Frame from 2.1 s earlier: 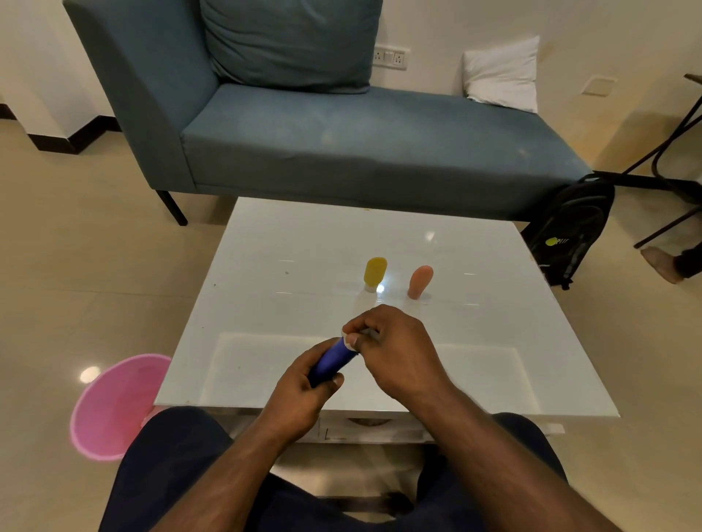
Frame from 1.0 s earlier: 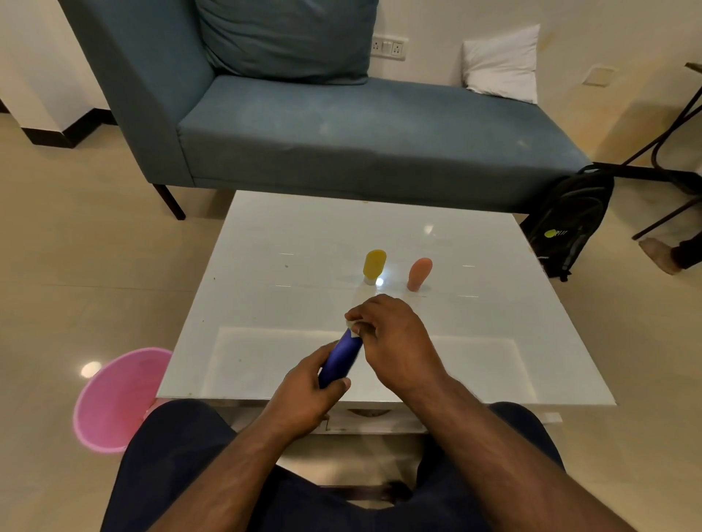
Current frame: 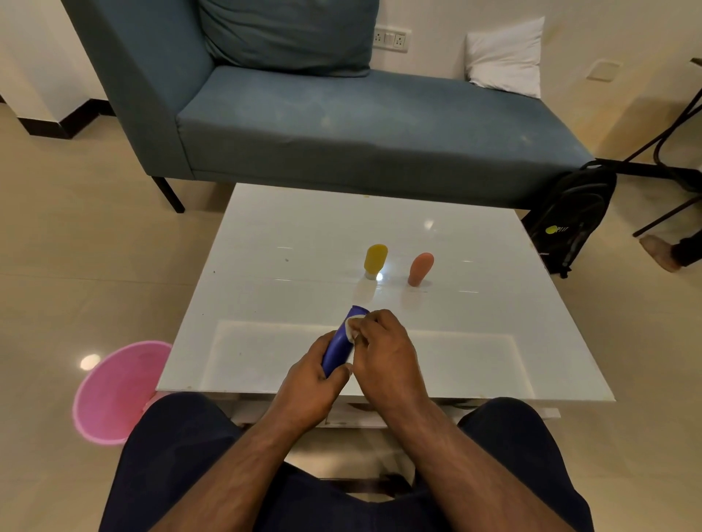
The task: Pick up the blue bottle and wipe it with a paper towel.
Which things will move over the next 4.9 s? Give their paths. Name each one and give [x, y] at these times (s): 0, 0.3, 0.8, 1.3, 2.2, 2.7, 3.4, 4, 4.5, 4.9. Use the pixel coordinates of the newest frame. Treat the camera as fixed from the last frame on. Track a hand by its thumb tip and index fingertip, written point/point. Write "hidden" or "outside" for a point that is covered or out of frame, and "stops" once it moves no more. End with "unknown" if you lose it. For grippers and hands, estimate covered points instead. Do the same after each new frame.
blue bottle: [339, 348] [338, 346] [331, 338] [333, 342] [328, 349] [323, 350] [336, 344] stops
small folded white paper towel: [351, 327] [351, 324] [354, 321] [349, 317] [337, 312] [327, 326] [341, 324] [348, 312] [340, 321] [340, 328]
left hand: [349, 364]/[342, 330] [348, 362]/[341, 331] [346, 339]/[336, 330] [327, 326]/[338, 319] [316, 327]/[352, 353] [312, 328]/[348, 357] [340, 343]/[338, 322] [353, 361]/[337, 322] [355, 368]/[337, 318] [347, 358]/[339, 319]
right hand: [352, 337]/[346, 327] [356, 333]/[351, 323] [358, 322]/[353, 313] [354, 311]/[348, 305] [339, 315]/[335, 310] [328, 333]/[324, 324] [350, 325]/[341, 324] [350, 323]/[345, 320] [342, 332]/[342, 313] [342, 338]/[343, 322]

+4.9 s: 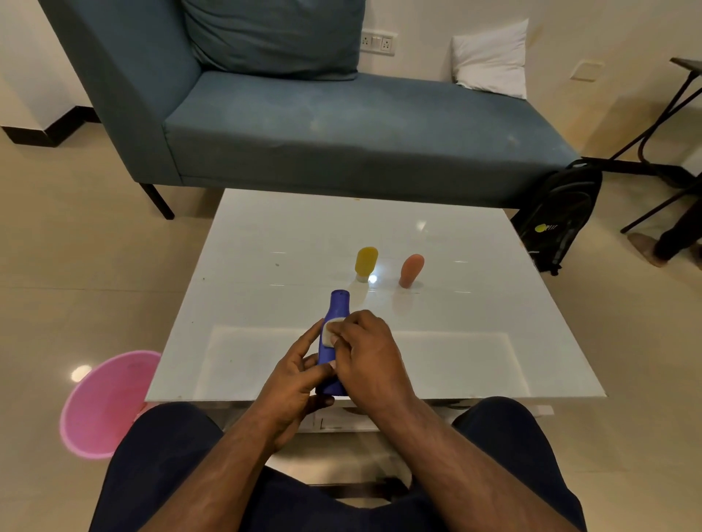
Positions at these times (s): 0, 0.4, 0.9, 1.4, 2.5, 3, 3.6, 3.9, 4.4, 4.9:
blue bottle: [328, 349] [321, 328] [313, 328] [296, 331] [292, 340] [309, 342] [317, 351] [317, 357] stops
small folded white paper towel: [329, 332] [322, 342] [315, 352] [309, 355] [314, 354] [325, 351] [343, 331] [328, 337] [329, 343] [331, 345]
left hand: [338, 363]/[328, 323] [313, 342]/[320, 320] [310, 343]/[321, 334] [299, 336]/[310, 335] [294, 336]/[308, 336] [318, 369]/[322, 336] [317, 383]/[321, 341] [313, 385]/[321, 344] [311, 386]/[324, 347] [325, 384]/[330, 354]
right hand: [332, 342]/[332, 326] [320, 350]/[324, 337] [316, 356]/[315, 348] [309, 363]/[309, 353] [322, 357]/[314, 349] [334, 349]/[325, 346] [351, 324]/[341, 320] [335, 328]/[325, 327] [332, 336]/[325, 326] [336, 336]/[322, 330]

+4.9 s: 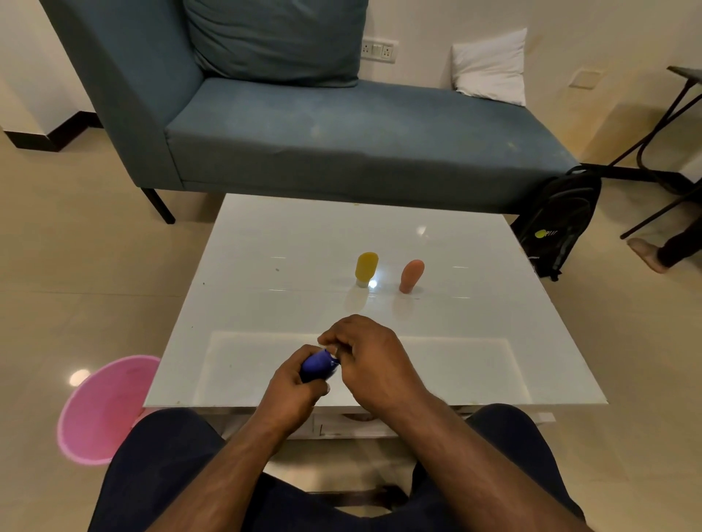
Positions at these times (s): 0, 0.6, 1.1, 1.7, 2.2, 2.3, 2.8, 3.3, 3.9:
blue bottle: [318, 366] [318, 364] [312, 359] [310, 353] [312, 364] [318, 362] [323, 350] [345, 323] [334, 292]
small folded white paper towel: [331, 351] [330, 344] [327, 344] [328, 348] [323, 345] [326, 345] [331, 343] [356, 328] [371, 320]
left hand: [325, 391]/[329, 360] [326, 391]/[328, 359] [328, 375]/[320, 344] [333, 381]/[314, 339] [313, 343]/[327, 340] [314, 343]/[331, 342] [313, 329]/[343, 344] [345, 332]/[347, 315] [336, 304]/[318, 289]
right hand: [336, 342]/[322, 336] [334, 337]/[322, 331] [332, 338]/[326, 328] [335, 344]/[328, 335] [328, 345]/[321, 338] [333, 344]/[324, 336] [337, 345]/[331, 338] [360, 333]/[355, 326] [377, 319]/[373, 313]

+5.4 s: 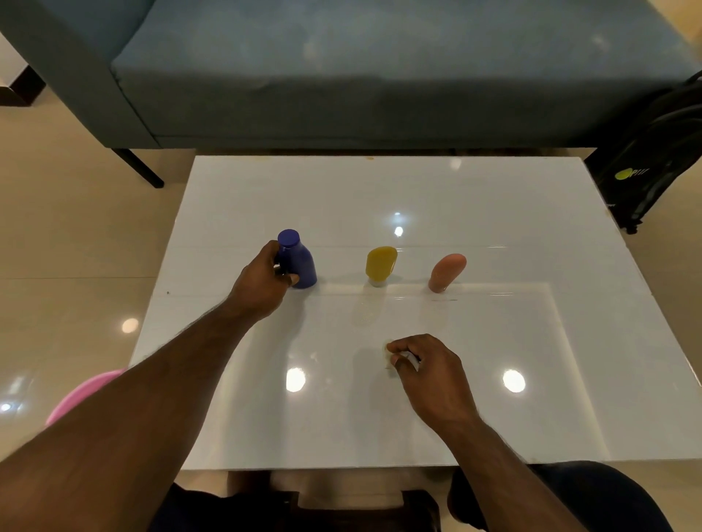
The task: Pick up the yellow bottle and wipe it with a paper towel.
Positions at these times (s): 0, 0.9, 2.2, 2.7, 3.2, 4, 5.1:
yellow bottle with white cap: [381, 265] [381, 265] [358, 347] [353, 509] outside outside outside
small folded white paper towel: [392, 355] [400, 353] [414, 363] [396, 436] [376, 461] [369, 462] [337, 505]
left hand: [290, 278]/[290, 255] [354, 311]/[345, 287] [351, 377]/[356, 358] outside/[362, 468] outside/[390, 509] outside/[389, 506] [333, 524]/[369, 495]
right hand: [400, 357]/[389, 349] [407, 356]/[398, 345] [417, 362]/[411, 346] [421, 432]/[401, 413] [392, 483]/[375, 436] [378, 495]/[359, 443] outside/[327, 491]

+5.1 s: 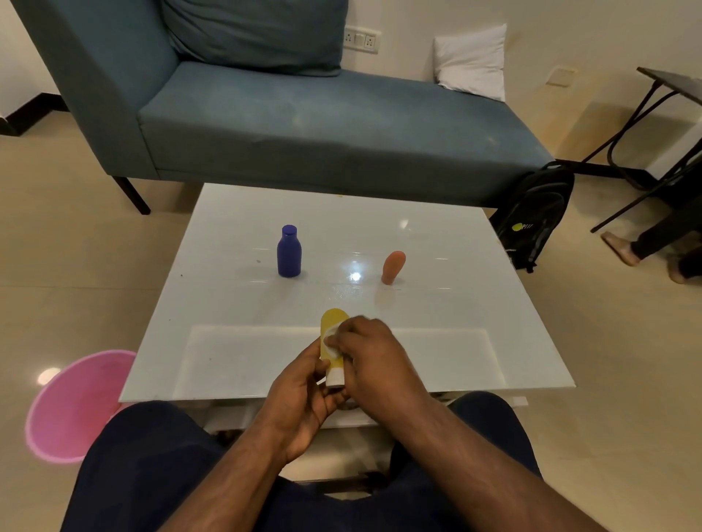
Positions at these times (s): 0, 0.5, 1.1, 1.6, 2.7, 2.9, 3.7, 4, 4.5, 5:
yellow bottle with white cap: [331, 349] [333, 344] [333, 344] [340, 343] [331, 340] [325, 333] [326, 336] [335, 340] [333, 340] [326, 328]
small folded white paper towel: [331, 341] [339, 335] [335, 333] [336, 309] [336, 328] [329, 342] [332, 328] [338, 312] [332, 308] [325, 342]
left hand: [328, 355]/[348, 339] [327, 357]/[341, 334] [328, 353]/[342, 333] [331, 355]/[342, 334] [323, 355]/[332, 328] [321, 350]/[332, 327] [319, 350]/[327, 327] [327, 357]/[333, 330] [325, 351]/[335, 329] [320, 352]/[329, 326]
right hand: [337, 359]/[326, 334] [343, 352]/[335, 331] [343, 348]/[333, 323] [341, 327]/[331, 302] [344, 339]/[333, 321] [337, 357]/[323, 337] [335, 344]/[326, 327] [345, 316]/[338, 301] [336, 328]/[327, 305] [332, 359]/[320, 340]

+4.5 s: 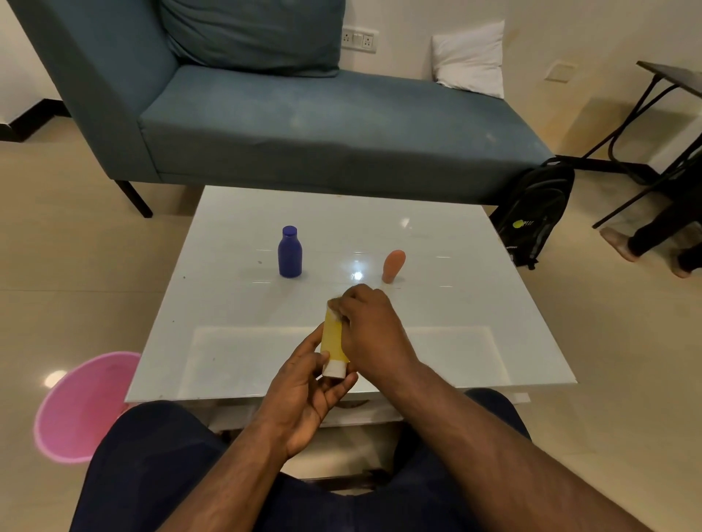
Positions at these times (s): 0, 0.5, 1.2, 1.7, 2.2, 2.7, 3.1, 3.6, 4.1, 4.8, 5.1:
yellow bottle with white cap: [333, 339] [326, 327] [334, 333] [333, 337] [329, 337] [317, 354] [312, 355] [310, 355] [320, 360] [311, 365] [315, 361]
small folded white paper towel: [332, 307] [325, 341] [332, 306] [332, 312] [339, 317] [312, 327] [312, 343] [309, 348] [323, 326] [307, 339] [313, 327]
left hand: [325, 350]/[336, 328] [321, 351]/[329, 325] [334, 351]/[334, 324] [329, 349]/[333, 327] [316, 347]/[329, 329] [314, 333]/[342, 337] [310, 334]/[344, 340] [307, 335]/[340, 342] [293, 334]/[336, 349] stops
right hand: [336, 327]/[327, 304] [332, 357]/[321, 340] [333, 322]/[326, 300] [333, 327]/[328, 303] [351, 322]/[338, 315] [326, 332]/[313, 323] [320, 358]/[309, 343] [319, 367]/[309, 346] [326, 340]/[320, 317] [313, 389]/[305, 348] [318, 347]/[311, 323]

